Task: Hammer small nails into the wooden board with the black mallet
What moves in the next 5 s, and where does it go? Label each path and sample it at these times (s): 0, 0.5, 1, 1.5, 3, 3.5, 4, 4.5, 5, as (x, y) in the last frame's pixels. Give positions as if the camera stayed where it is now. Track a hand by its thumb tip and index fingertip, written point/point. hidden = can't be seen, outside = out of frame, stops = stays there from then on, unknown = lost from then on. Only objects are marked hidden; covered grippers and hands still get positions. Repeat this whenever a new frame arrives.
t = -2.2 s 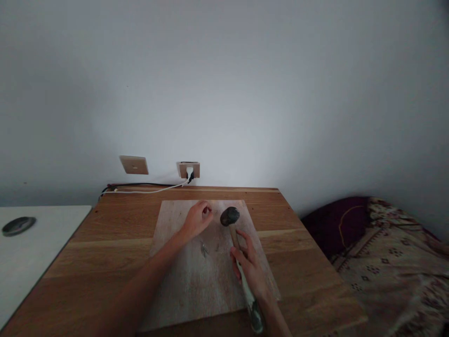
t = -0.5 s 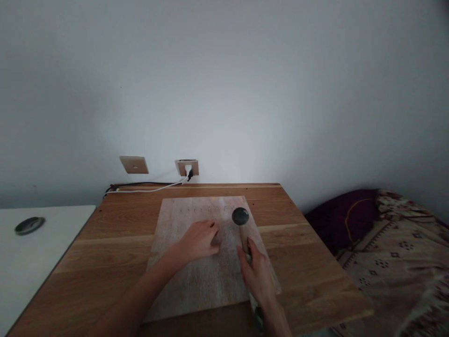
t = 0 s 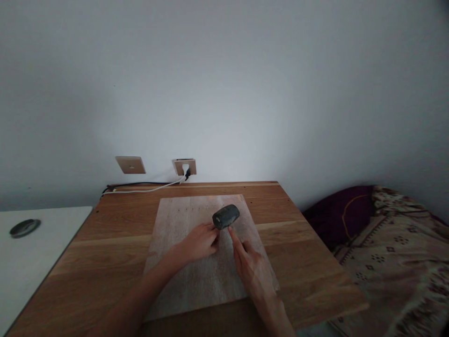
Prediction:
black mallet with pale handle: (242, 255) (242, 254) (240, 263) (239, 264) (216, 235) (228, 252) stops
left hand: (213, 243)/(217, 241) (197, 217)/(202, 217) (196, 208)/(201, 202) (196, 209)/(201, 208) (198, 210)/(199, 209) (198, 237)/(196, 235) (201, 242)/(202, 241) (193, 225)/(193, 225) (185, 215)/(188, 211)
right hand: (240, 250)/(227, 230) (236, 248)/(228, 229) (230, 252)/(234, 236) (230, 253)/(233, 237) (206, 224)/(211, 208) (217, 236)/(223, 221) unknown

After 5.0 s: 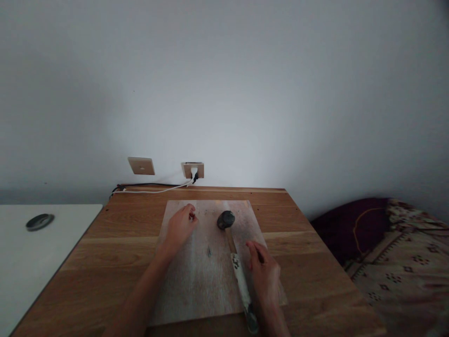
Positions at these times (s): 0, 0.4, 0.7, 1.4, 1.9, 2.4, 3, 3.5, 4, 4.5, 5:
black mallet with pale handle: (235, 262) (235, 262) (235, 262) (235, 262) (235, 257) (218, 239) (218, 242) (238, 260) stops
left hand: (192, 218)/(195, 214) (196, 214)/(199, 212) (197, 213)/(200, 211) (197, 213)/(201, 211) (198, 214)/(202, 213) (198, 214)/(201, 206) (195, 216)/(200, 206) (217, 266)/(217, 265) (212, 258)/(213, 261) (191, 214)/(193, 215) (195, 217)/(197, 217)
right hand: (251, 243)/(246, 242) (254, 247)/(250, 247) (252, 247)/(248, 248) (244, 248)/(241, 249) (228, 255)/(230, 260) (212, 233)/(212, 237) (213, 238)/(212, 242) (234, 252)/(232, 259) stops

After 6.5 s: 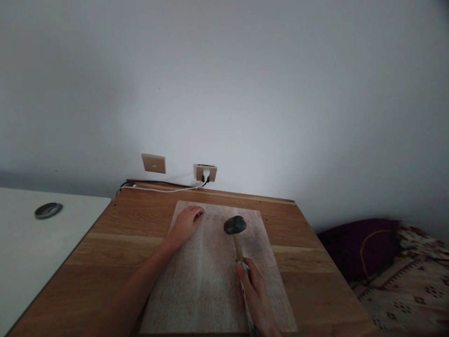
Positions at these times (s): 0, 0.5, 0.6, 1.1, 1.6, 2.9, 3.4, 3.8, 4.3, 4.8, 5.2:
black mallet with pale handle: (242, 269) (241, 268) (239, 263) (218, 246) (219, 245) (223, 268) (223, 268) (223, 268) (223, 267) (214, 244) (209, 246)
left hand: (201, 216)/(204, 216) (201, 216)/(204, 217) (201, 216)/(204, 216) (200, 217)/(205, 210) (200, 217)/(205, 210) (186, 227)/(190, 225) (186, 215)/(190, 215) (189, 216)/(193, 217) (193, 217)/(196, 217) (193, 217)/(197, 211) (191, 217)/(197, 206)

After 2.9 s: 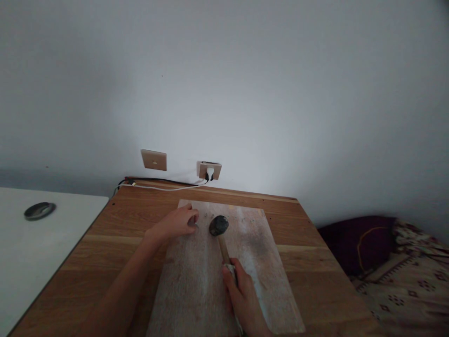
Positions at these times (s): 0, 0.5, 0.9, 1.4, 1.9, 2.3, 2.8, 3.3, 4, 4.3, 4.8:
black mallet with pale handle: (229, 270) (229, 269) (229, 269) (229, 268) (220, 246) (215, 248) (254, 281) (237, 279) stops
left hand: (190, 227)/(194, 225) (190, 215)/(193, 215) (192, 216)/(196, 217) (197, 216)/(199, 217) (196, 217)/(201, 210) (194, 216)/(200, 205) (197, 217)/(201, 207) (258, 258)/(257, 260) (235, 324)/(242, 328) (230, 333)/(239, 329) (222, 329)/(229, 331)
right hand: (225, 267)/(223, 262) (225, 267)/(224, 262) (225, 266)/(223, 262) (225, 266)/(221, 264) (214, 242)/(211, 242) (208, 244)/(207, 245) (257, 272)/(243, 276) (258, 280)/(250, 278) (244, 325)/(233, 330) (235, 333)/(224, 328) (229, 330)/(222, 330)

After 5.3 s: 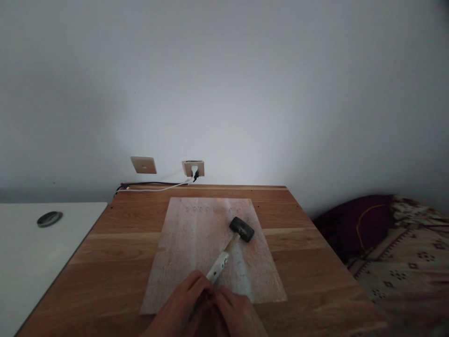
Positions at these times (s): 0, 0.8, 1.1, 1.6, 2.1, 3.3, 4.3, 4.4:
black mallet with pale handle: (222, 259) (222, 259) (222, 259) (222, 259) (222, 259) (222, 259) (233, 254) (234, 253)
pale wooden board: (211, 247) (211, 247) (211, 249) (256, 245) (272, 242) (205, 249) stops
left hand: (203, 301)/(211, 303) (200, 294)/(202, 302) (152, 275)/(156, 262) (213, 278)/(218, 262) (237, 270)/(241, 248) (140, 293)/(153, 278) (178, 210)/(184, 206) (179, 209)/(185, 208)
right hand: (214, 310)/(207, 307) (218, 305)/(211, 301) (255, 284)/(248, 267) (301, 271)/(297, 256) (319, 266)/(316, 253) (273, 279)/(270, 265) (245, 259)/(224, 251) (245, 256)/(225, 248)

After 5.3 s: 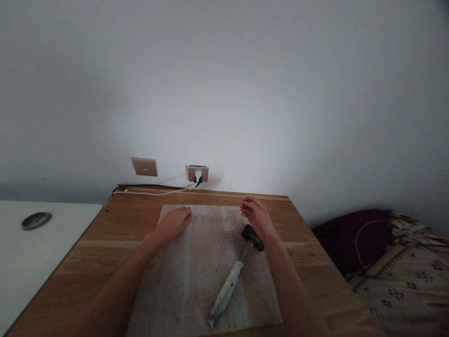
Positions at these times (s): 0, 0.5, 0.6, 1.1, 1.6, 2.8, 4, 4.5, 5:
pale wooden board: (205, 264) (205, 264) (205, 264) (205, 264) (205, 264) (205, 264) (204, 259) (149, 257) (151, 260)
bunch of small nails: hidden hidden hidden hidden hidden (198, 232) (150, 238) stops
left hand: (189, 217)/(189, 221) (189, 208)/(185, 215) (193, 214)/(188, 219) (197, 213)/(193, 221) (195, 210)/(191, 216) (201, 220)/(202, 220) (149, 309)/(160, 283) (74, 310)/(87, 290) (64, 322)/(92, 291)
right hand: (242, 199)/(239, 204) (224, 217)/(226, 219) (225, 215)/(225, 217) (227, 205)/(228, 216) (227, 199)/(226, 207) (199, 222)/(191, 213) (258, 282)/(259, 267) (204, 287)/(207, 266) (210, 285)/(212, 268)

